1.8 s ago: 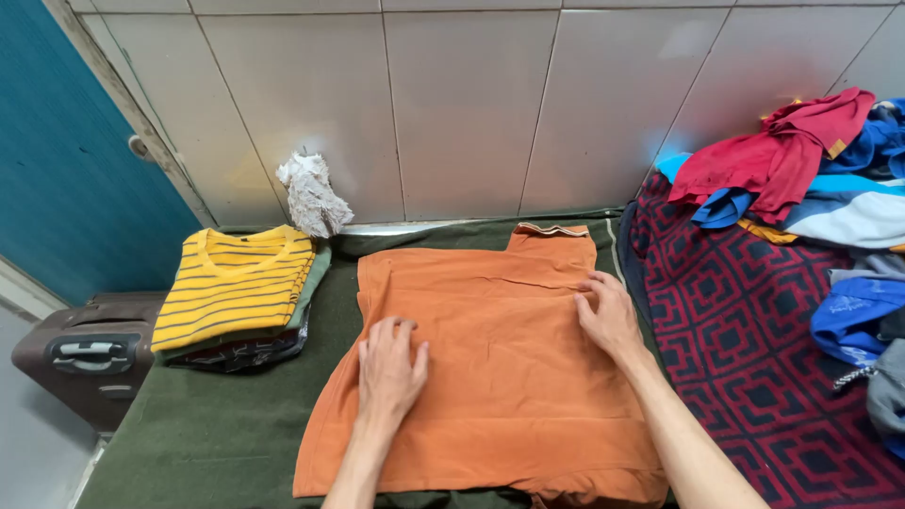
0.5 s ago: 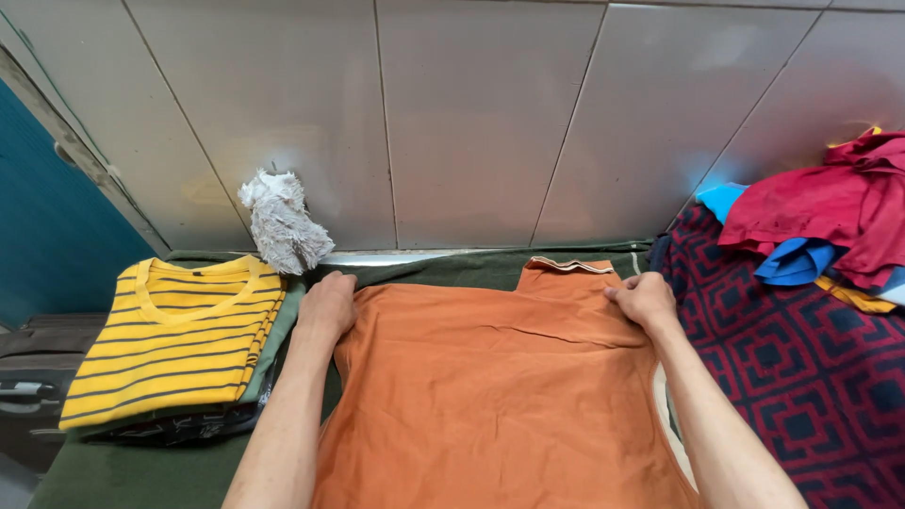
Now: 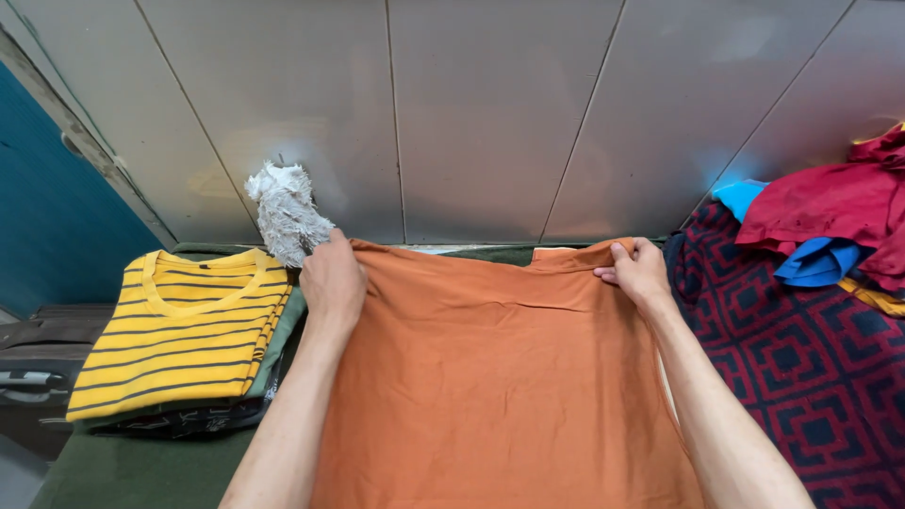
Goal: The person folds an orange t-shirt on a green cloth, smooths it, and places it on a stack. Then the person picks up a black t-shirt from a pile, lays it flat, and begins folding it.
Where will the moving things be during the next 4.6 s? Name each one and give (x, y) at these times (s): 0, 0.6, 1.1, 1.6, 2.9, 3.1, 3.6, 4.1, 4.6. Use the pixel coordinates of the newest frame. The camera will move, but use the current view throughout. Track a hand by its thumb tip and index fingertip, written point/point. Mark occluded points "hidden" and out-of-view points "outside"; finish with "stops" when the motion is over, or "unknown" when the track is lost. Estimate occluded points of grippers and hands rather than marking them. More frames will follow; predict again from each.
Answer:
orange t-shirt: (498, 389) (491, 400) (491, 395) (497, 388) (497, 415) (499, 425) (500, 461) (506, 497) (501, 489)
left hand: (343, 263)/(339, 250) (359, 300)/(344, 297) (351, 290)/(333, 276) (346, 284)/(335, 256) (353, 288)/(362, 257) (368, 304)/(370, 297) (337, 340)/(346, 333) (326, 383)/(334, 375) (320, 412)/(328, 408)
right hand: (613, 244)/(614, 246) (616, 250)/(613, 250) (612, 256)/(614, 259) (615, 264)/(626, 246) (638, 262)/(634, 240) (636, 262)/(642, 238) (672, 304)/(659, 285) (695, 366)/(675, 350) (664, 441)/(645, 430)

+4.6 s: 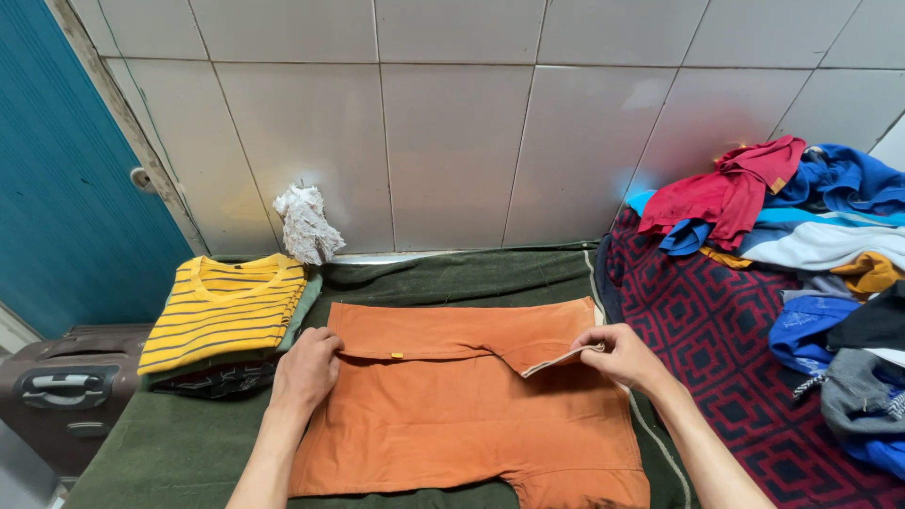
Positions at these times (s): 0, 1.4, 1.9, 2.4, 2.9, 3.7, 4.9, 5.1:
left hand: (333, 358)/(339, 356) (526, 414)/(525, 362) (514, 356)/(520, 350) (515, 339)/(526, 335) (515, 348)/(515, 328) (520, 364)/(510, 332) (482, 438)/(466, 413) (478, 453)/(464, 427)
right hand: (584, 357)/(571, 351) (588, 386)/(582, 384) (587, 372)/(586, 370) (598, 334)/(589, 330) (578, 346)/(583, 323) (564, 354)/(572, 337) (537, 457)/(538, 447) (523, 479)/(534, 468)

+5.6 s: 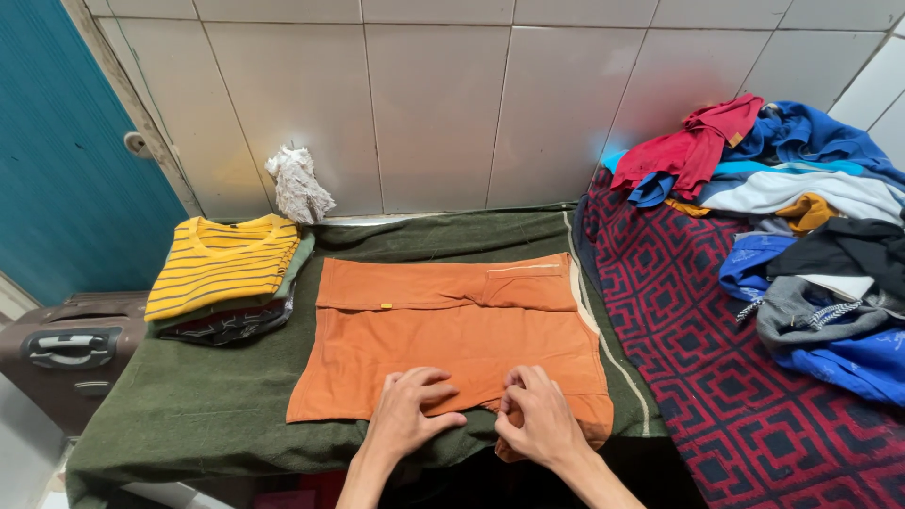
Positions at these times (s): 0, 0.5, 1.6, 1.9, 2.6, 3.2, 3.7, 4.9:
orange t-shirt: (452, 341) (452, 339) (451, 325) (454, 321) (457, 312) (459, 311) (451, 312) (453, 326)
left hand: (465, 421)/(457, 395) (439, 402)/(449, 390) (351, 397)/(372, 370) (324, 378)/(343, 354) (326, 325)/(333, 316) (331, 306)/(331, 298) (330, 325)/(325, 327) (315, 364)/(307, 379)
right hand: (502, 416)/(509, 415) (505, 405)/(500, 404) (575, 369)/(568, 369) (580, 336)/(566, 337) (554, 298)/(554, 277) (547, 274)/(547, 259) (550, 293)/(559, 267) (597, 343)/(600, 347)

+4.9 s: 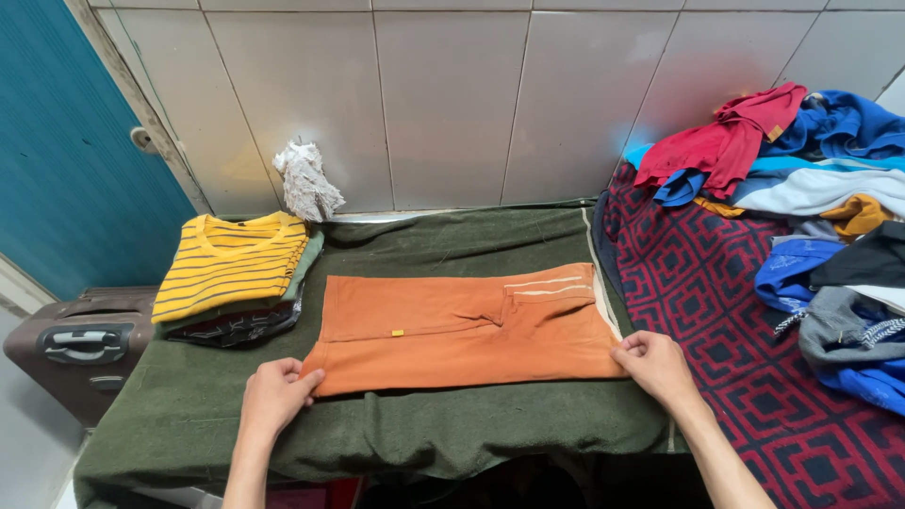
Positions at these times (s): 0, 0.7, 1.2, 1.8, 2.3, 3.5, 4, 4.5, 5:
left hand: (320, 373)/(311, 388) (326, 368)/(316, 348) (384, 342)/(377, 327) (466, 326)/(464, 313) (516, 314)/(509, 302) (510, 318)/(512, 309) (521, 345)/(533, 334) (537, 348)/(533, 348) (524, 341)/(528, 323)
right hand: (616, 353)/(620, 357) (602, 339)/(606, 323) (592, 322)/(603, 315) (593, 314)/(598, 311) (590, 302)/(594, 296) (587, 299)/(592, 284) (592, 344)/(594, 324) (601, 328)/(591, 344) (586, 339)/(585, 326)

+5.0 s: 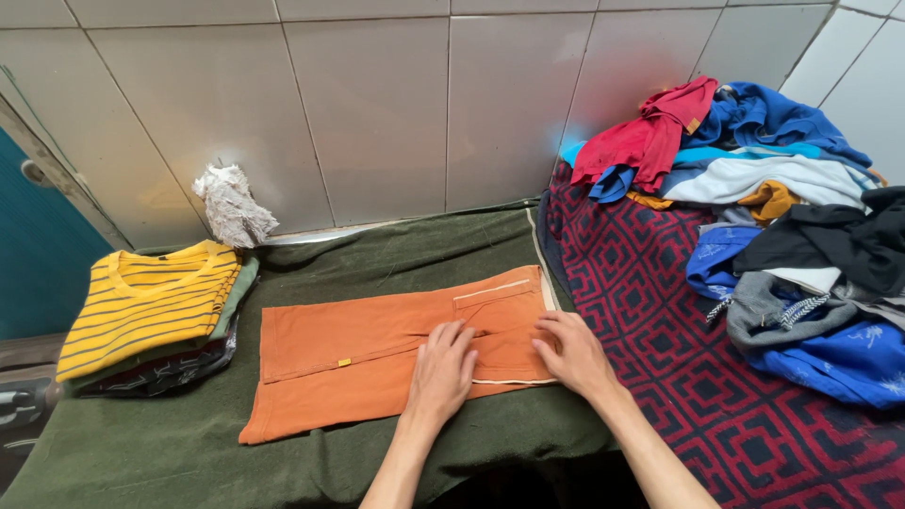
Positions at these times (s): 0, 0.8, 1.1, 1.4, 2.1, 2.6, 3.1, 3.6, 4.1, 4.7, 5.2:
orange t-shirt: (414, 353) (414, 353) (414, 353) (414, 353) (414, 353) (414, 353) (422, 348) (440, 345) (468, 341) stops
left hand: (472, 353)/(476, 333) (440, 359)/(414, 330) (412, 367)/(376, 337) (384, 375)/(342, 350) (307, 368)/(258, 356) (294, 362)/(254, 375) (292, 351)/(283, 356) (338, 327)/(326, 327) (389, 321)/(378, 319) (431, 335)/(421, 316) (405, 365)/(388, 337)
right hand: (535, 342)/(534, 329) (512, 358)/(520, 323) (509, 356)/(520, 323) (506, 347)/(522, 326) (445, 355)/(451, 333) (436, 359)/(448, 334) (438, 357)/(449, 335) (448, 347)/(451, 335) (461, 341)/(458, 331) (465, 337)/(460, 328) (456, 341)/(456, 333)

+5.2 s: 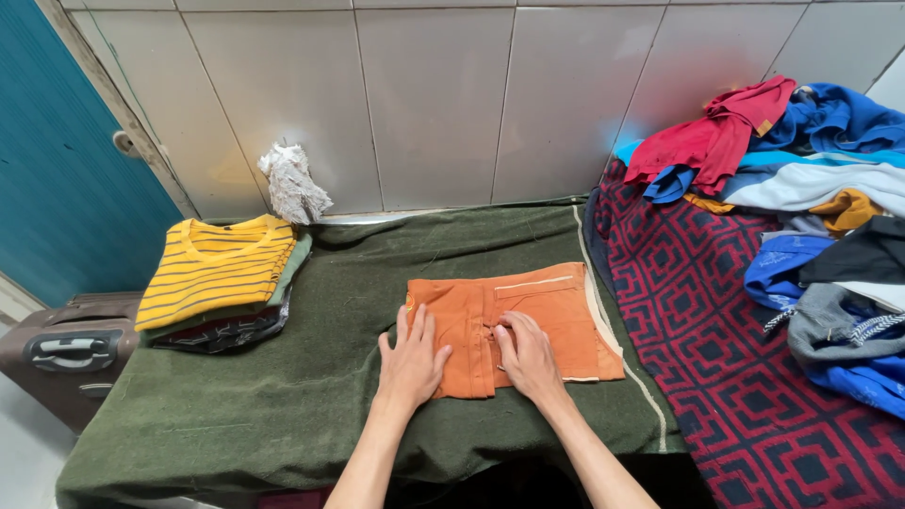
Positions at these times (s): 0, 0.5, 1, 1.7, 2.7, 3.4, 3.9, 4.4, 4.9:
left hand: (448, 346)/(432, 319) (445, 335)/(419, 299) (412, 298)/(411, 275) (406, 284)/(415, 269) (425, 314)/(413, 287) (425, 319)/(413, 287) (427, 319)/(413, 286) (441, 323)/(428, 299) (444, 326)/(426, 300)
right hand: (498, 328)/(498, 322) (497, 324)/(498, 319) (484, 296)/(488, 288) (472, 274)/(480, 274) (456, 309)/(468, 306) (465, 324)/(482, 320) (453, 304)/(476, 307) (470, 309)/(481, 293) (469, 306)/(473, 290)

